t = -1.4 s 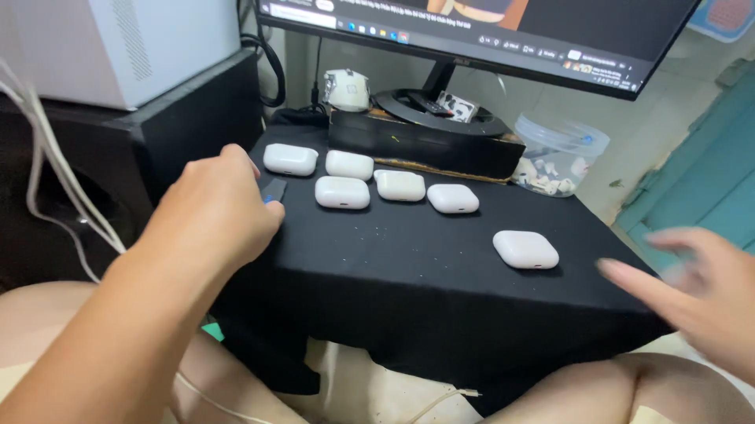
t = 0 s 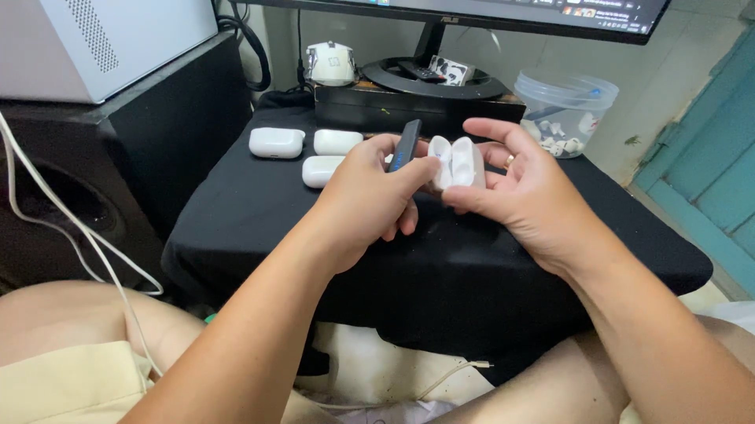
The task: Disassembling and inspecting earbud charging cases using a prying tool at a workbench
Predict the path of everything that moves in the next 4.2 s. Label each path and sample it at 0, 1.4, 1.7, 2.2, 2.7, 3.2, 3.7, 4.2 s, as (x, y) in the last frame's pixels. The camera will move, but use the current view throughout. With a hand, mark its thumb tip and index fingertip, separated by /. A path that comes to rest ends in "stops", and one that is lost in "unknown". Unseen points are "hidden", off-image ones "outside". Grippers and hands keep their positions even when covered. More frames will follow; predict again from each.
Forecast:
black prying tool with metal blade: (406, 146) (391, 135) (397, 140) (409, 144) (400, 140) (408, 115) (402, 123) (440, 117)
white earbud charging case: (458, 165) (439, 145) (445, 144) (460, 155) (445, 159) (447, 159) (455, 162) (463, 196)
left hand: (436, 159)/(432, 156) (440, 151)/(415, 156) (443, 157)/(417, 161) (441, 152)/(422, 171) (450, 159)/(416, 160) (447, 126)/(432, 126) (432, 131)/(428, 134) (460, 160)/(444, 138)
right hand: (449, 200)/(466, 128) (470, 133)/(416, 142) (481, 133)/(429, 134) (492, 127)/(440, 132) (467, 149)/(456, 147) (475, 126)/(418, 143) (480, 133)/(426, 149) (475, 133)/(425, 149)

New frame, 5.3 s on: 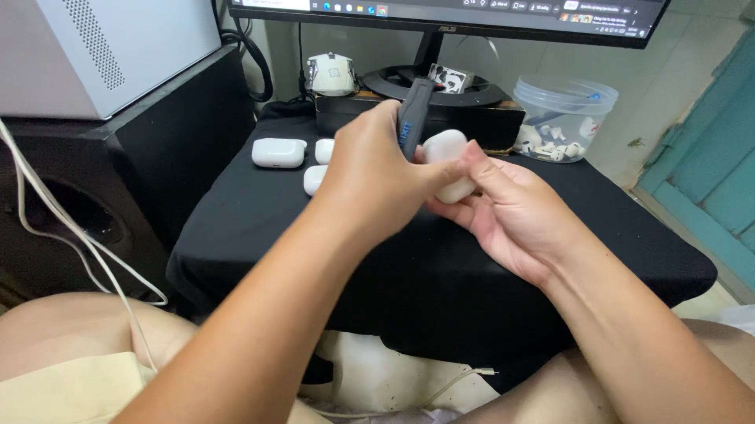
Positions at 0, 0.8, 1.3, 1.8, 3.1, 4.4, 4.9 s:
black prying tool with metal blade: (413, 118) (395, 95) (412, 115) (420, 122) (451, 102) (473, 66) (453, 83)
white earbud charging case: (448, 163) (457, 165) (469, 172) (471, 168) (477, 177) (455, 177) (476, 173)
left hand: (464, 160)/(416, 155) (426, 83)/(393, 126) (465, 136)/(452, 127) (462, 139)/(448, 135) (479, 129)/(455, 131) (494, 95)/(482, 72) (486, 113)/(464, 110)
right hand: (470, 146)/(432, 162) (479, 141)/(436, 168) (475, 138)/(440, 155) (472, 142)/(432, 162) (465, 165)/(451, 175) (472, 148)/(434, 169) (473, 153)/(455, 175)

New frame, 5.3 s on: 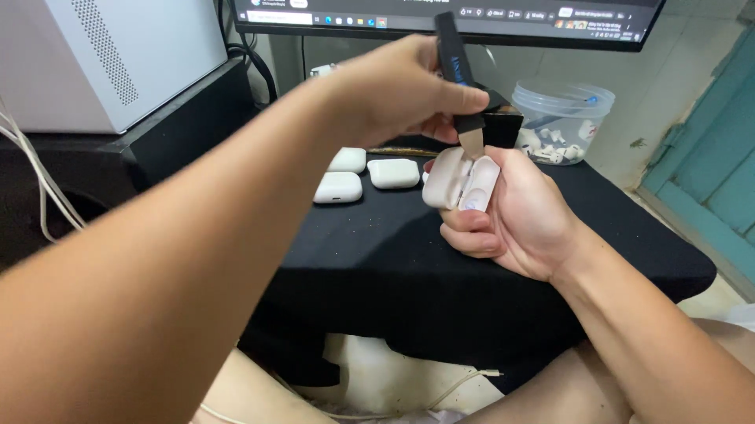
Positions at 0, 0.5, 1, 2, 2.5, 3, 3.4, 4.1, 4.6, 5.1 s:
black prying tool with metal blade: (458, 80) (423, 66) (410, 86) (412, 86) (406, 70) (408, 79) (427, 63) (390, 107) (385, 95) (381, 106)
white earbud charging case: (457, 180) (451, 175) (464, 176) (461, 179) (451, 180) (455, 180) (451, 179) (445, 189) stops
left hand: (487, 101)/(484, 92) (452, 88)/(443, 87) (447, 107)/(426, 114) (446, 108)/(426, 108) (441, 92)/(420, 90) (445, 94)/(418, 96) (455, 90)/(433, 82) (420, 109)/(413, 114) (417, 97)/(405, 100) (413, 109)/(406, 111)
right hand: (471, 153)/(441, 185) (485, 137)/(449, 170) (482, 138)/(462, 182) (479, 150)/(471, 177) (479, 145)/(458, 165) (482, 147)/(467, 166) (476, 148)/(461, 166) (470, 144)/(446, 171) (462, 143)/(440, 168) (456, 145)/(419, 159)

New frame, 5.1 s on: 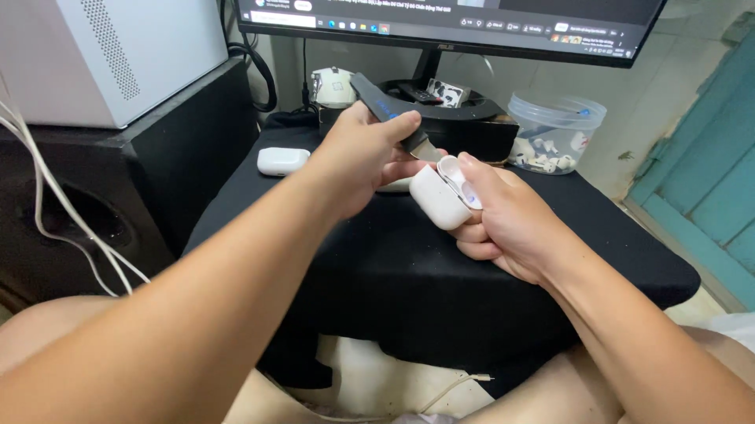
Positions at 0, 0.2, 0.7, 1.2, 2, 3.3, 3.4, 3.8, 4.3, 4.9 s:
black prying tool with metal blade: (387, 112) (389, 115) (363, 153) (371, 134) (422, 127) (410, 127) (409, 120) (422, 115) (431, 136) (442, 131)
white earbud charging case: (442, 197) (445, 197) (462, 185) (481, 189) (474, 197) (473, 206) stops
left hand: (418, 116)/(411, 117) (417, 118)/(416, 124) (388, 136)/(380, 142) (405, 130)/(391, 135) (441, 155)/(439, 144) (444, 144)/(443, 160) (442, 138)/(435, 136) (445, 146)/(431, 146) (459, 160)/(438, 156) (470, 152)/(453, 139)
right hand: (459, 152)/(423, 165) (464, 153)/(429, 165) (505, 136)/(439, 146) (508, 137)/(450, 147) (492, 140)/(439, 160) (478, 149)/(461, 171) (483, 146)/(460, 173) (493, 145)/(445, 164) (489, 148)/(460, 173) (480, 167)/(444, 183)

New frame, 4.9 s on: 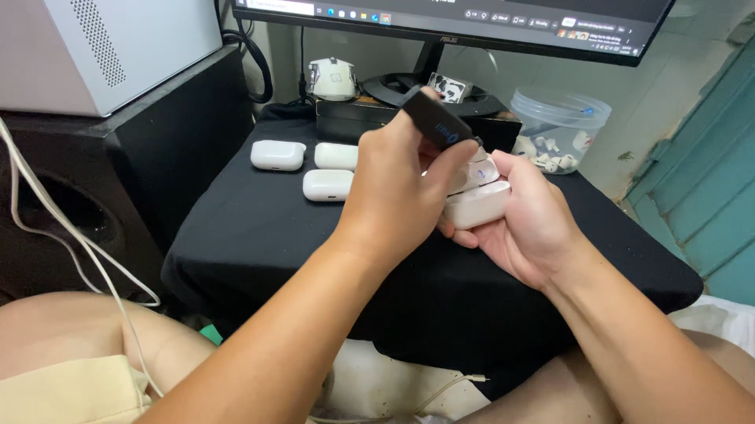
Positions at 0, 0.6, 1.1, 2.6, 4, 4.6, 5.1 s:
black prying tool with metal blade: (441, 124) (421, 101) (469, 103) (463, 146) (399, 221) stops
white earbud charging case: (477, 203) (470, 203) (467, 204) (475, 199) (514, 218) (516, 220) (549, 233)
white charging case lid shell: hidden hidden hidden hidden (503, 187) (485, 172) (392, 183)
left hand: (470, 147)/(452, 132) (451, 131)/(430, 126) (467, 141)/(471, 122) (456, 185)/(449, 194) (466, 165)/(465, 177) (447, 172)/(459, 163) (358, 181)/(387, 174)
right hand: (480, 163)/(442, 179) (483, 153)/(432, 178) (468, 161)/(439, 179) (489, 144)/(443, 170) (491, 200)/(500, 175) (488, 205)/(491, 170) (517, 231)/(508, 220)

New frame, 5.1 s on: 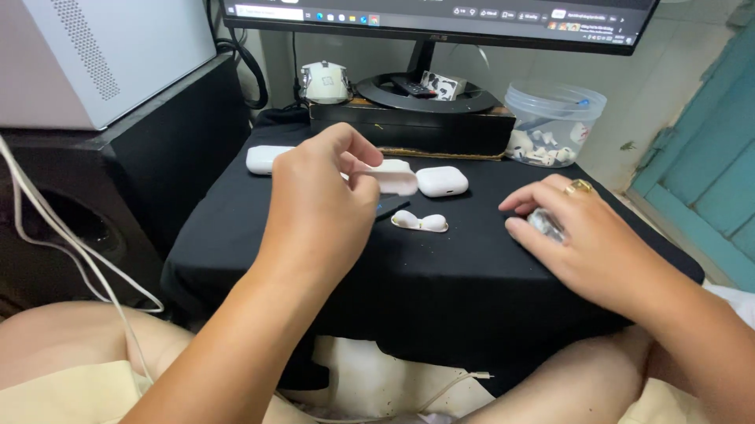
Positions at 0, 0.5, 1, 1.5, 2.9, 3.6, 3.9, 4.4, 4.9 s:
white earbud charging case: (546, 225) (563, 239) stops
white charging case lid shell: (385, 180) (501, 170) (548, 171) (548, 176) (557, 174) (556, 174) (555, 175) (553, 174) (560, 175)
white inner lid insert: (420, 221) (420, 221) (420, 221) (420, 221) (571, 190) (565, 191) stops
left hand: (352, 179)/(380, 172) (470, 175)/(484, 164) (448, 193)/(470, 183) (398, 223)/(410, 210) (548, 193)/(544, 180) (545, 193)/(541, 180) (552, 197)/(543, 176) (521, 171)/(533, 165) (547, 191)/(538, 179)
right hand: (513, 224)/(505, 214) (507, 185)/(483, 193) (562, 176)/(554, 164) (563, 182)/(554, 173) (564, 178)/(563, 165) (566, 178)/(567, 163) (567, 179)/(568, 165) (570, 176)/(568, 166) (594, 171)/(577, 165)

